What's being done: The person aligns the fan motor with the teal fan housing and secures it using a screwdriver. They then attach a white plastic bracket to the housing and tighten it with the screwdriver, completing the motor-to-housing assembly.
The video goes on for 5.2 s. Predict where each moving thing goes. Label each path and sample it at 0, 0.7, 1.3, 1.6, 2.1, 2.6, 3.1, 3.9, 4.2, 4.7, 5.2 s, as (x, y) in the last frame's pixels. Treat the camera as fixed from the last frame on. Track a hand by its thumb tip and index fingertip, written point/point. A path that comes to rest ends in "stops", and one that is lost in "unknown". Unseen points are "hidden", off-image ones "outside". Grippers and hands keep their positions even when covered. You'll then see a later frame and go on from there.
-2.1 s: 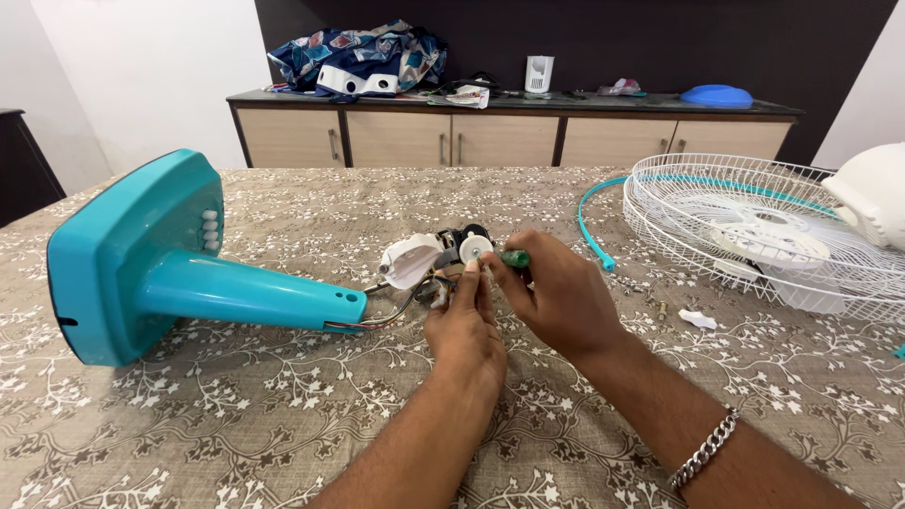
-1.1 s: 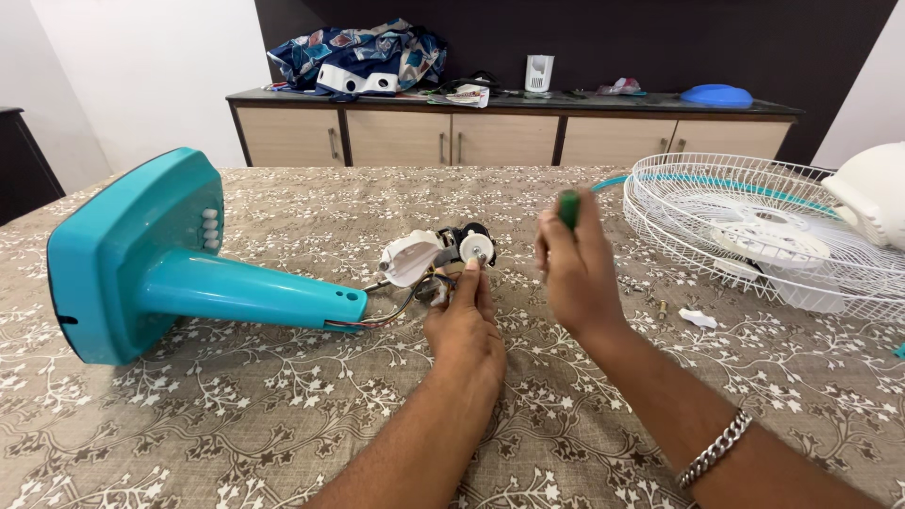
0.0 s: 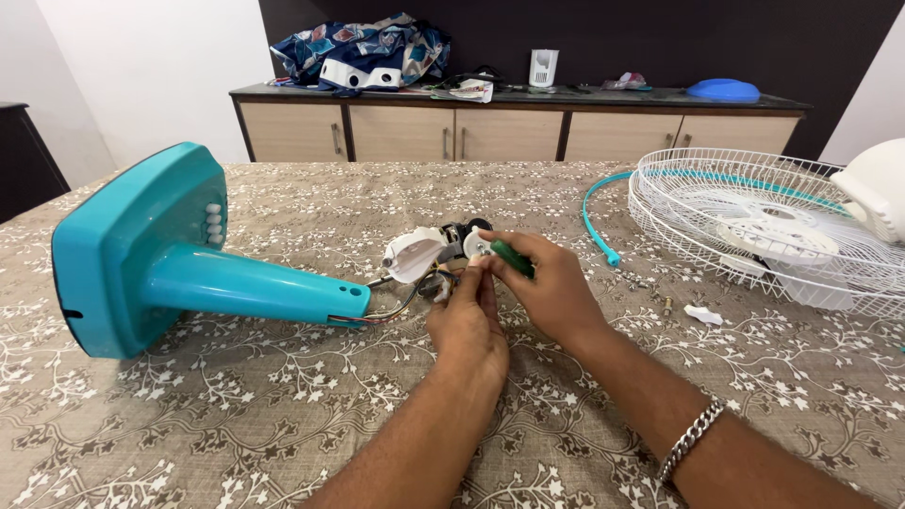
green-handled screwdriver: (509, 256) (512, 257) (512, 261) (511, 261) (529, 248) (536, 252) (527, 263) (525, 258) (518, 247) (489, 237) (497, 239)
right hand: (488, 264)/(485, 236) (494, 264)/(486, 235) (497, 263)/(483, 238) (493, 262)/(488, 239) (504, 242)/(505, 239) (511, 250)/(511, 244) (498, 259)/(506, 255) (494, 257)/(505, 254) (491, 248)/(509, 247) (472, 251)/(478, 242) (479, 256)/(493, 248)

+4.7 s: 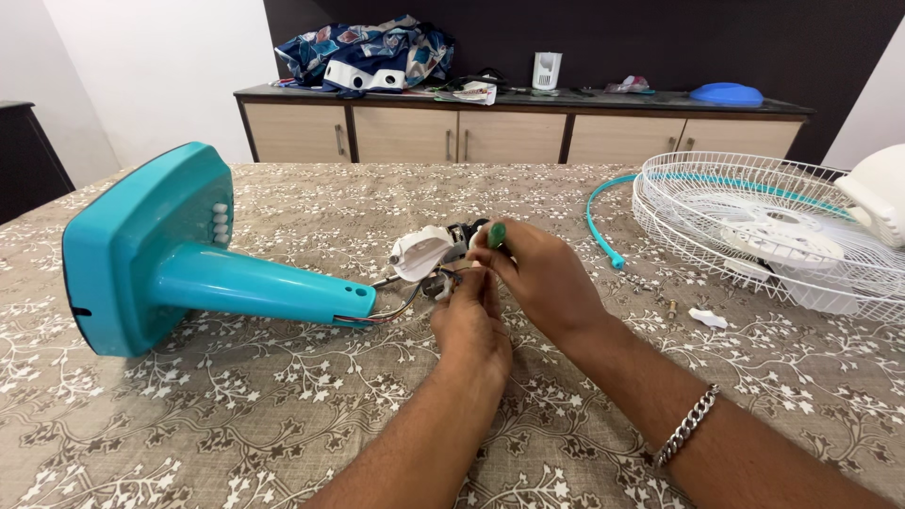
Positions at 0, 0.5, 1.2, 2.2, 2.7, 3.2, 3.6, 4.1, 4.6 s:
green-handled screwdriver: (495, 238) (503, 240) (568, 205) (539, 229) (537, 232) (493, 235) (480, 244) (525, 263) (590, 237)
right hand: (478, 251)/(485, 243) (485, 257)/(499, 249) (541, 206)/(529, 239) (514, 234)/(537, 221) (512, 236)/(536, 225) (475, 249)/(484, 219) (466, 259)/(494, 241) (484, 266)/(491, 258) (569, 208)/(549, 218)

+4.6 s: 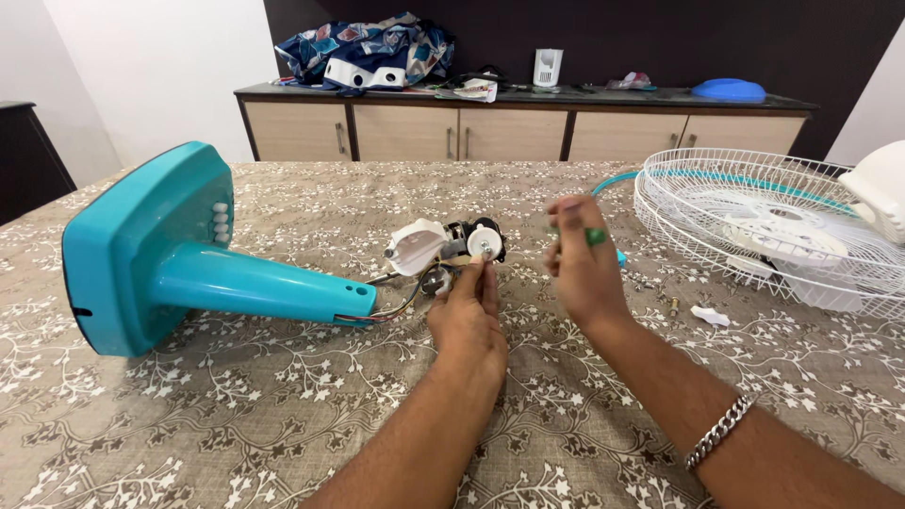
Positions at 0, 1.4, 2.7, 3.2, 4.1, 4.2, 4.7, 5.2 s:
green-handled screwdriver: (591, 235) (535, 230) (519, 214) (523, 206) hidden hidden hidden hidden
fan motor with white plastic bracket: (455, 252) (457, 252) (455, 250) (455, 253) (439, 264) (438, 262) (453, 253) (449, 255)
right hand: (569, 206)/(549, 216) (508, 237)/(527, 224) (498, 216)/(520, 186) (498, 212)/(521, 180) (450, 275)/(416, 247) (451, 278)/(424, 248) (475, 247)/(452, 215) (475, 273)/(452, 239)

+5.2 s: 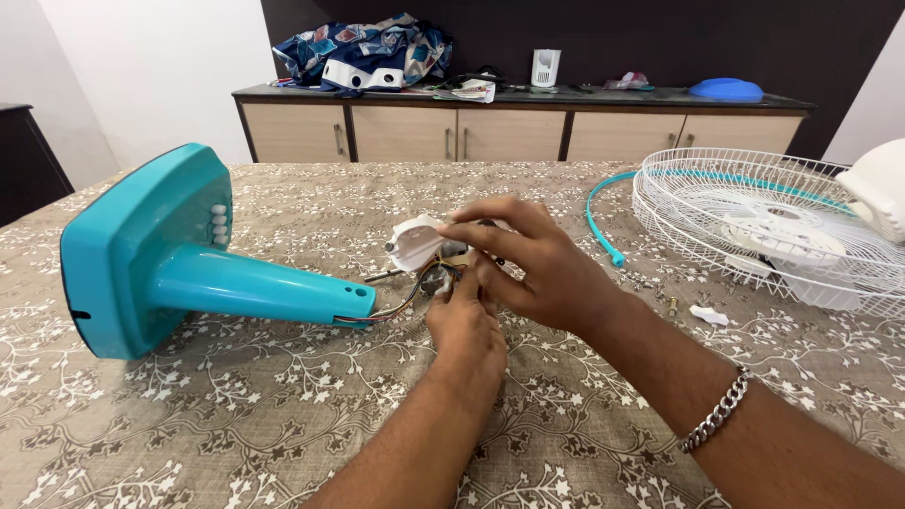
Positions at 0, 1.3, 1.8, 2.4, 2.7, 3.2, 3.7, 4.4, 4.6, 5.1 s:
green-handled screwdriver: hidden (520, 225) (585, 228) (539, 259) (540, 260) (564, 255) (540, 283) (520, 290) (518, 271) (523, 286)
left hand: (473, 260)/(465, 262) (471, 257)/(466, 261) (474, 258)/(463, 258) (494, 272)/(450, 272) (486, 262)/(468, 260) (481, 269)/(466, 274) (484, 264)/(486, 267) (484, 260)/(492, 267) (480, 267)/(497, 261) (485, 256)/(491, 262)
right hand: (474, 272)/(451, 238) (503, 238)/(504, 205) (568, 218)/(548, 231) (511, 256)/(502, 246) (507, 260)/(501, 248) (537, 249)/(521, 252) (511, 274)/(526, 274) (491, 281)/(514, 274) (486, 278)/(505, 258) (501, 298)/(507, 267)

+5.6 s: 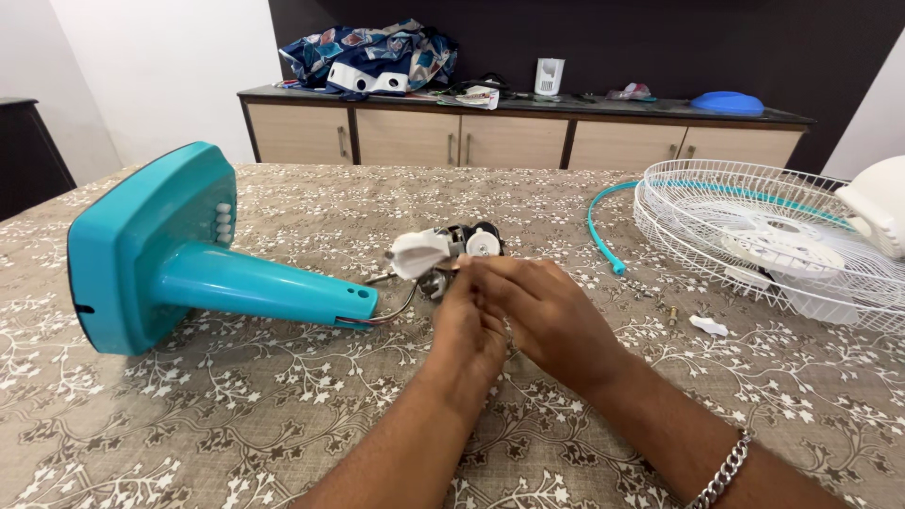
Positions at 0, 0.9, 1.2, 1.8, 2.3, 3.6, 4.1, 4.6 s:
green-handled screwdriver: (516, 291) (499, 293) (490, 304) (499, 292) (497, 288) hidden (511, 246) (509, 246)
left hand: (464, 258)/(480, 263) (481, 266)/(499, 272) (478, 276)/(497, 267) (480, 269)/(492, 272) (482, 273)/(490, 278) (492, 272)/(504, 272) stops
right hand: (494, 297)/(470, 263) (485, 308)/(485, 282) (488, 312)/(478, 289) (491, 304)/(486, 279) (488, 299)/(475, 267) (504, 249)/(489, 211) (508, 258)/(502, 231) (501, 256)/(493, 219)

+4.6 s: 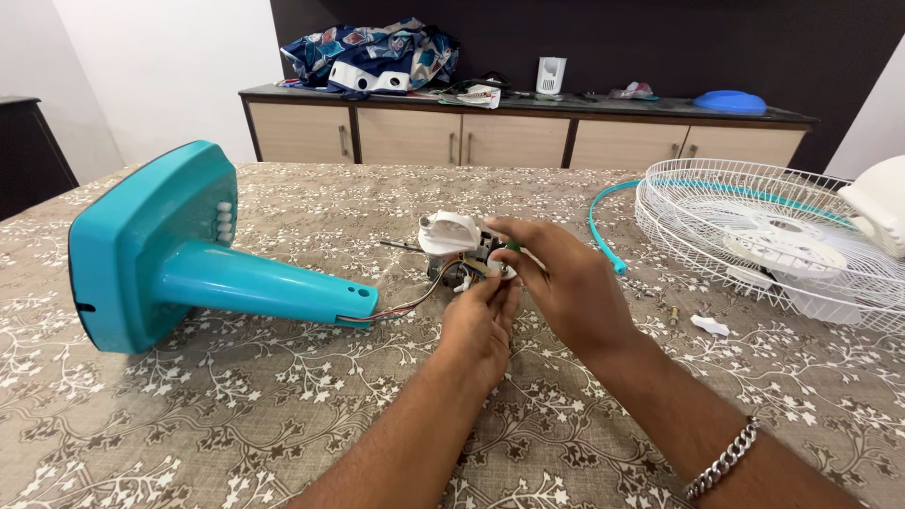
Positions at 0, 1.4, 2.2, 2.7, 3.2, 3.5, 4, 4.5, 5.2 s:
green-handled screwdriver: (512, 246) (536, 239) (530, 242) (509, 248) (488, 255) (574, 228) hidden hidden (599, 313)
fan motor with white plastic bracket: (464, 259) (468, 257) (467, 257) (463, 257) (456, 261) (465, 259) (465, 250) (473, 254) (442, 266)
left hand: (491, 275)/(501, 274) (495, 270)/(502, 271) (495, 271)/(501, 270) (493, 271)/(499, 270) (496, 276)/(503, 274) (495, 274)/(496, 272) (469, 272)/(447, 276) (388, 268)/(410, 275) (301, 272)/(289, 292)
right hand: (503, 257)/(495, 219) (538, 238)/(539, 188) (528, 248)/(527, 201) (517, 265)/(488, 221) (486, 268)/(484, 236) (551, 225)/(553, 196) (550, 262)/(566, 254) (480, 241)/(471, 247) (438, 316)/(462, 241)

